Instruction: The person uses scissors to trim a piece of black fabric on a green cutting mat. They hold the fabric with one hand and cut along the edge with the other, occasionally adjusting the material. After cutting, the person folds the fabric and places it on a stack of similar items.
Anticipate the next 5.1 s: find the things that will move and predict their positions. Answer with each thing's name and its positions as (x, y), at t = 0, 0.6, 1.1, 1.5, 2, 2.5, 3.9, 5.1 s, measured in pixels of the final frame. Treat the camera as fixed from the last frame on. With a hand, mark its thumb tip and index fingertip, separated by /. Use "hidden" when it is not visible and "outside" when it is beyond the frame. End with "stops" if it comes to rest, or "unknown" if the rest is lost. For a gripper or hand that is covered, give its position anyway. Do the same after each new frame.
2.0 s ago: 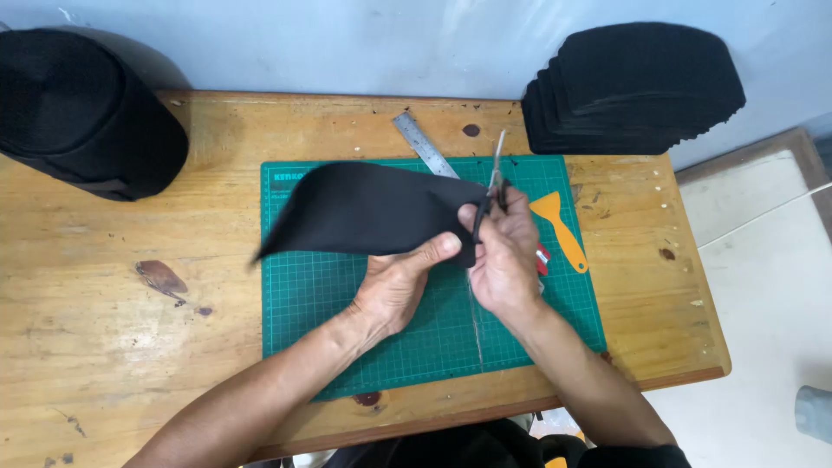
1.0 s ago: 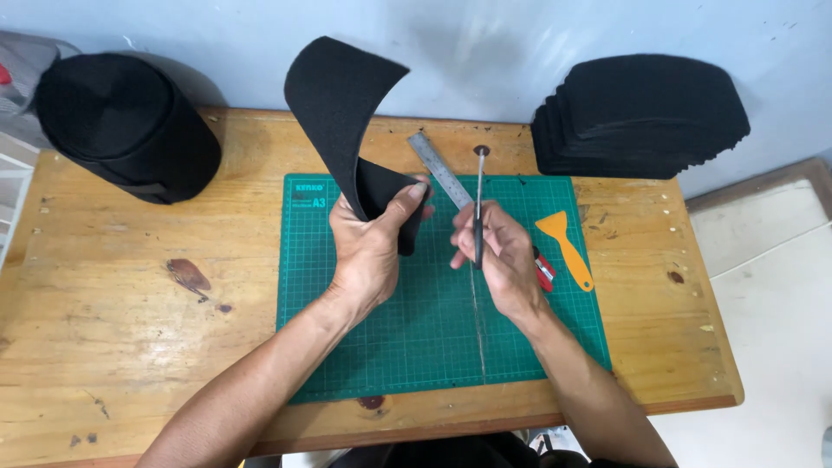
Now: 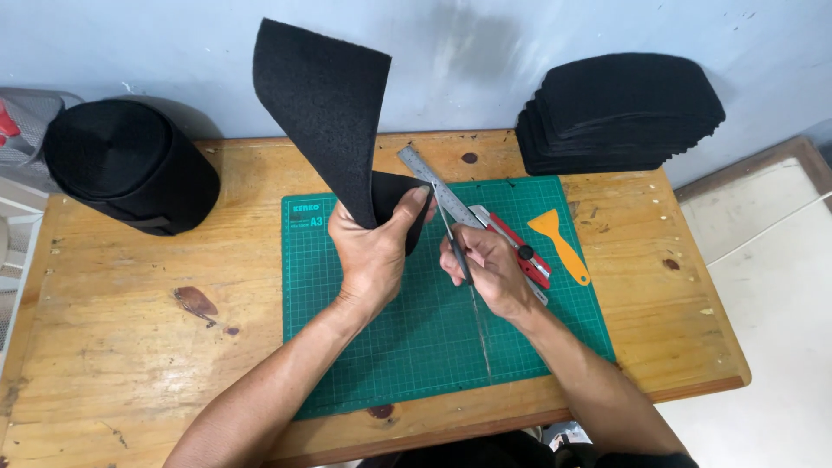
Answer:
black fabric strip: (341, 137) (342, 130) (350, 143) (359, 145) (369, 141) (369, 144) (380, 139) (397, 129)
left hand: (426, 188)/(411, 190) (426, 194)/(409, 193) (428, 196)/(406, 199) (435, 201)/(415, 206) (439, 211)/(426, 216) (442, 214)/(429, 220) (442, 213)/(428, 219) (432, 211)/(420, 193)
right hand: (437, 260)/(448, 270) (433, 256)/(451, 275) (432, 260)/(443, 276) (438, 258)/(439, 278) stops

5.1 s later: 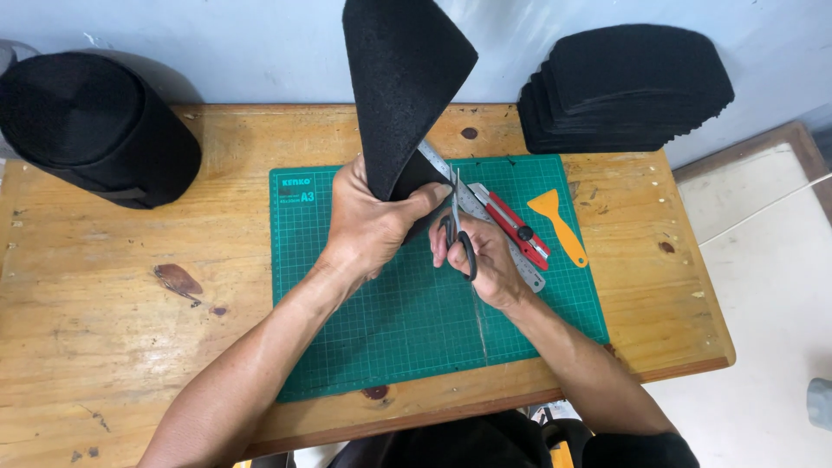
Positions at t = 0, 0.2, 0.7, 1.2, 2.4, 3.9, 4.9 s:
black-handled scissors: (456, 221) (456, 223) (453, 223) (451, 224) (444, 232) (438, 227) (438, 225)
left hand: (436, 189)/(424, 169) (436, 189)/(427, 171) (433, 190)/(424, 169) (433, 193)/(421, 171) (415, 203)/(411, 178) (414, 191)/(403, 168) (410, 189)/(400, 165)
right hand: (450, 246)/(437, 259) (451, 249)/(438, 261) (448, 249)/(437, 262) (446, 250)/(436, 265) (438, 258)/(439, 276) (429, 256)/(443, 275) (427, 256)/(442, 277)

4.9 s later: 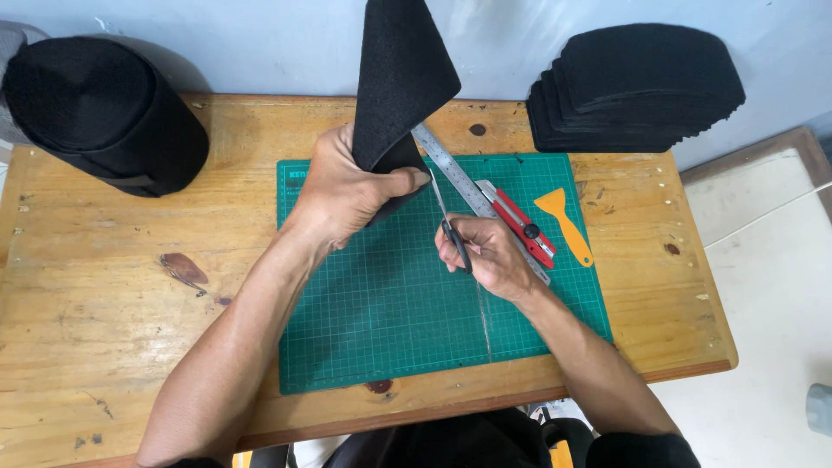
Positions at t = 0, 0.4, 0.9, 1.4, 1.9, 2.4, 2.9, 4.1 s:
black fabric strip: (398, 91) (399, 92) (396, 91) (374, 80) (387, 89) (385, 90) (366, 94) (370, 129)
black-handled scissors: (446, 218) (447, 219) (445, 218) (464, 212) (457, 215) (455, 214) (458, 211) (444, 219)
left hand: (419, 181)/(410, 157) (418, 182)/(409, 159) (414, 178)/(404, 157) (422, 155)/(403, 145) (432, 168)/(415, 154) (430, 167)/(415, 152) (436, 153)/(416, 148) (437, 165)/(416, 179)
right hand: (435, 249)/(449, 270) (436, 246)/(450, 269) (436, 243)/(450, 264) (449, 237)/(455, 262) (442, 239)/(449, 265) (439, 237)/(443, 256) (446, 234)/(442, 258) (425, 234)/(428, 260)

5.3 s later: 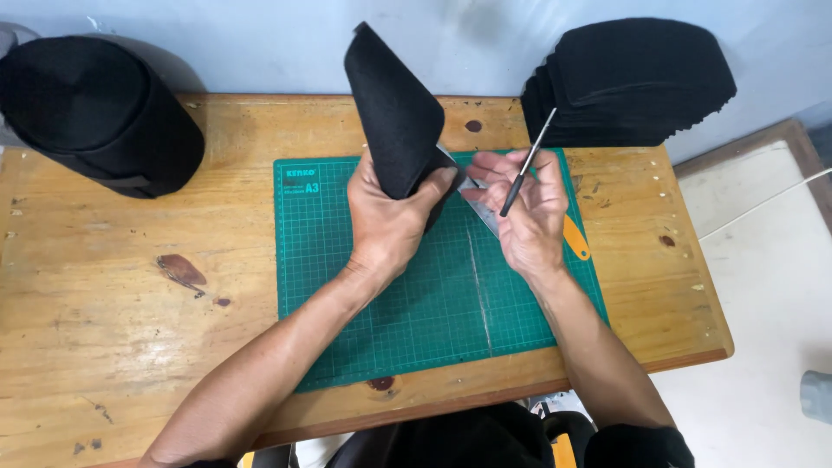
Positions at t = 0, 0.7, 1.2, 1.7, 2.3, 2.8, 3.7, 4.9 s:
black fabric strip: (399, 120) (410, 126) (392, 152) (380, 126) (388, 112) (292, 124) (295, 133) (298, 129)
black-handled scissors: (526, 165) (515, 170) (505, 170) (507, 166) (492, 174) (460, 203) (439, 212) (442, 214)
left hand: (453, 172)/(421, 154) (461, 182)/(432, 173) (382, 108)/(361, 107) (477, 201)/(454, 169) (468, 195)/(456, 183) (427, 157)/(408, 154) (421, 157)/(410, 170) (425, 159)/(408, 165)
right hand: (493, 183)/(513, 156) (477, 192)/(509, 169) (473, 197)/(503, 176) (478, 194)/(508, 169) (468, 205)/(497, 176) (436, 224)/(439, 233) (419, 231)/(429, 247) (417, 233)/(424, 250)

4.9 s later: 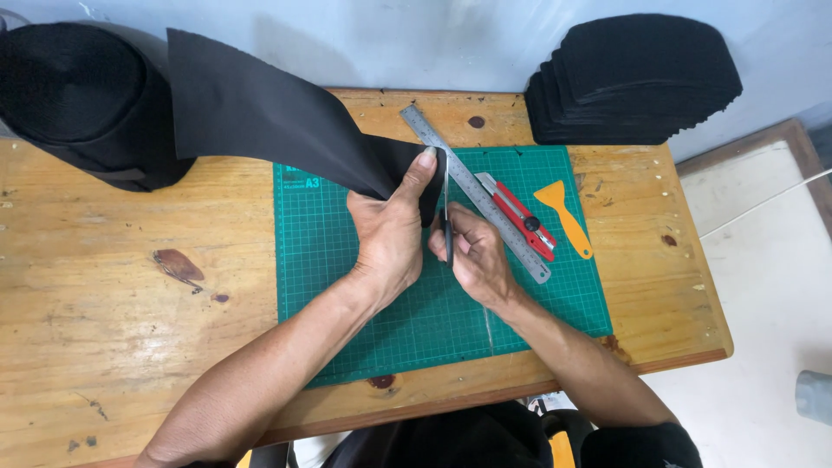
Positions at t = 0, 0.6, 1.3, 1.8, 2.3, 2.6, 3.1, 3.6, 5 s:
black fabric strip: (302, 124) (313, 130) (388, 143) (372, 192) (391, 209) (400, 213) (409, 220) (410, 223) (440, 242)
black-handled scissors: (447, 212) (495, 188) (496, 167) (442, 215) (465, 206) stops
left hand: (431, 156)/(413, 162) (431, 139)/(412, 139) (412, 116)/(382, 129) (379, 110)/(364, 105) (417, 135)/(391, 146) (433, 144)/(405, 136) (436, 150)/(411, 143) (437, 152)/(413, 146) (457, 168)/(429, 172)
right hand: (422, 231)/(429, 248) (478, 201)/(458, 214) (475, 193)/(510, 167) (433, 249)/(437, 232) (451, 231)/(460, 246) (447, 229)/(459, 247) (444, 225)/(460, 245) (442, 228)/(456, 246) (445, 231)/(445, 240)

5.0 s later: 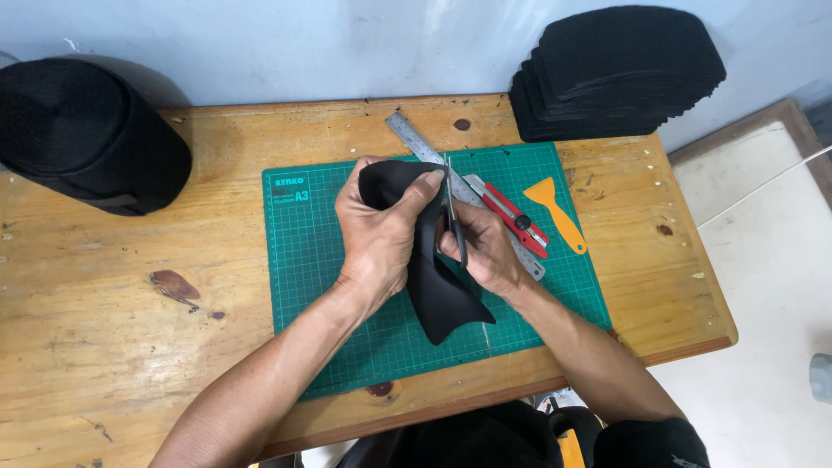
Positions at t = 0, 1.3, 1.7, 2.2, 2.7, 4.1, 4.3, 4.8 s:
black fabric strip: (426, 247) (429, 251) (423, 251) (406, 247) (391, 243) (363, 246) (357, 243) (346, 245)
black-handled scissors: (451, 212) (456, 218) (457, 218) (455, 218) (449, 219) (442, 225) stops
left hand: (438, 173)/(411, 179) (443, 183)/(415, 186) (437, 181)/(414, 183) (437, 178)/(413, 175) (431, 181)/(411, 174) (424, 191)/(410, 176) (419, 189)/(405, 175) (415, 190)/(402, 173)
right hand: (432, 235)/(434, 244) (432, 231)/(430, 233) (439, 232)/(432, 242) (442, 240)/(437, 252) (439, 242)/(437, 253) (440, 253)/(435, 264) (436, 255)/(435, 263) (426, 259)/(436, 266)

